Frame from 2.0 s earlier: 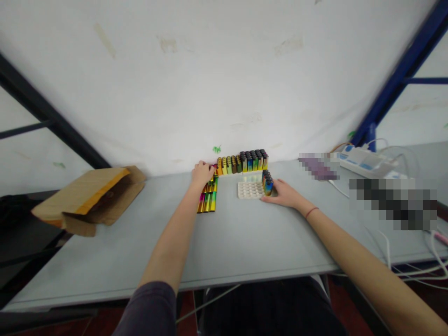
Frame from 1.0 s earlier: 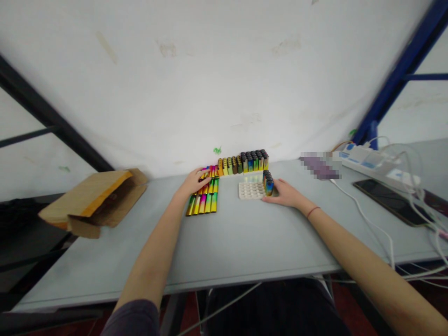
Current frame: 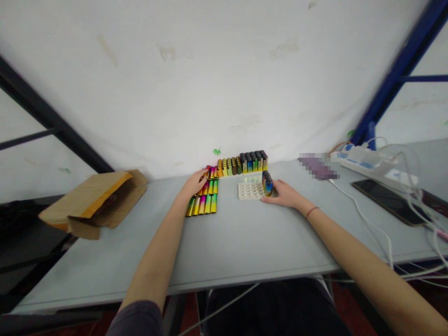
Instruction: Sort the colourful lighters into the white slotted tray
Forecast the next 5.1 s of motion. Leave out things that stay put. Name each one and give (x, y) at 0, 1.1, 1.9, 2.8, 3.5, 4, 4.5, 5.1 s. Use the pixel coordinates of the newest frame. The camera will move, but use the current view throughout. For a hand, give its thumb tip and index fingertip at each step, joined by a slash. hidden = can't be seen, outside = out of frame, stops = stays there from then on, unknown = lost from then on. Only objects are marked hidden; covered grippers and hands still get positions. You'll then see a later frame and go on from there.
bunch of blue and gold lighters: (267, 183) (267, 183) (266, 182) (260, 176) (259, 176) (248, 176) (216, 188) (212, 191)
left hand: (207, 177)/(210, 170) (204, 175)/(206, 170) (274, 195)/(266, 171) (269, 185)/(264, 170) (267, 180)/(261, 168) (250, 164)/(247, 166) unknown
right hand: (261, 199)/(263, 187) (261, 199)/(262, 187) (262, 199)/(262, 189) (261, 199)/(260, 184) (261, 198)/(259, 185) (262, 197)/(262, 196) (212, 201)/(212, 180) (206, 195)/(209, 190)

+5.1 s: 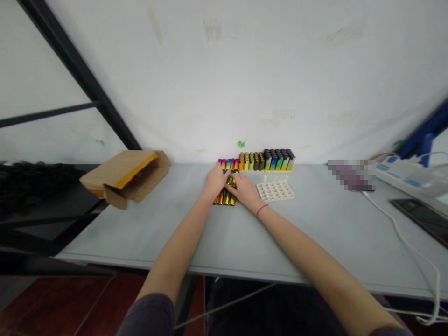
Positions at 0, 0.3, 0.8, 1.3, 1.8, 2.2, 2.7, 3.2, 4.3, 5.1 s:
white slotted tray: (275, 190) (275, 190) (278, 190) (313, 192) (320, 182) (322, 181) (321, 180) (319, 178) (276, 166) (278, 166)
tray of black-capped lighters: (279, 160) (279, 160) (279, 160) (279, 160) (278, 159) (287, 162) (286, 163) (286, 195) (286, 202) (285, 200)
left hand: (228, 170)/(222, 168) (220, 171)/(220, 167) (227, 177)/(227, 169) (252, 179)/(252, 171) (270, 162)/(270, 155) (284, 169)/(282, 161) (290, 177)/(273, 158) (272, 211)/(275, 181) (276, 217)/(271, 181) (271, 207)/(267, 194)
right hand: (225, 185)/(228, 181) (229, 186)/(228, 184) (247, 203)/(245, 189) (297, 198)/(292, 187) (307, 185)/(304, 178) (308, 185)/(304, 178) (313, 186)/(311, 181) (320, 186)/(314, 182) (288, 168)/(281, 169) (289, 223)/(285, 184)

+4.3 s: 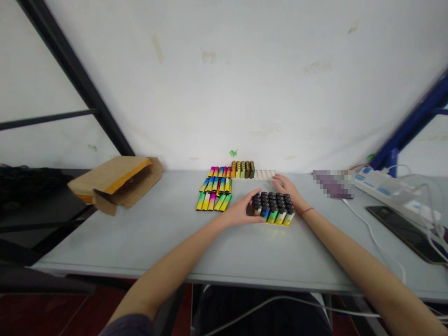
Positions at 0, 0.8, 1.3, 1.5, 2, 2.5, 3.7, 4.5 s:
tray of black-capped lighters: (274, 208) (273, 207) (273, 208) (273, 207) (281, 201) stops
bunch of rainbow lighters: hidden (253, 203) (251, 202) (253, 203) (234, 187) (205, 183) (211, 193) (206, 190)
gold gradient lighter: hidden (247, 224) (247, 224) (247, 224) (247, 224) (242, 213) (219, 199) (227, 192)
left hand: (264, 223)/(260, 188) (260, 213)/(257, 201) (258, 207)/(256, 195) (260, 206)/(257, 201) (243, 177)/(236, 180) (211, 188)/(205, 182) (214, 186)/(209, 182) (207, 182)/(207, 176)
right hand: (276, 177)/(271, 178) (276, 229)/(274, 191) (275, 227)/(272, 197) (275, 226)/(273, 199) (288, 205)/(295, 183) (239, 217)/(241, 212) (223, 195)/(222, 195) (229, 190)/(227, 189)

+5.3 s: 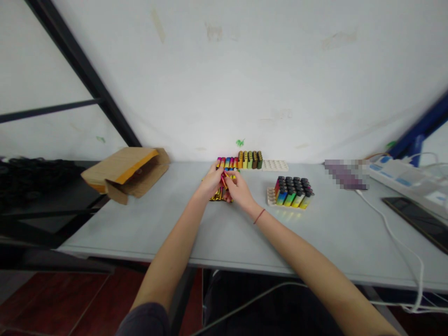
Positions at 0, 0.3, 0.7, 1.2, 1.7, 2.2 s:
bunch of rainbow lighters: (221, 181) (208, 177) (208, 177) (207, 177) (205, 185) (206, 187)
left hand: (225, 166)/(221, 160) (211, 163)/(205, 157) (208, 167)/(203, 157) (213, 169)/(213, 162) (211, 178)/(204, 175) (210, 178)/(206, 180)
right hand: (225, 177)/(223, 174) (226, 183)/(226, 179) (220, 197)/(221, 193) (218, 199)/(221, 195) (231, 184)/(229, 187) (237, 183)/(234, 187)

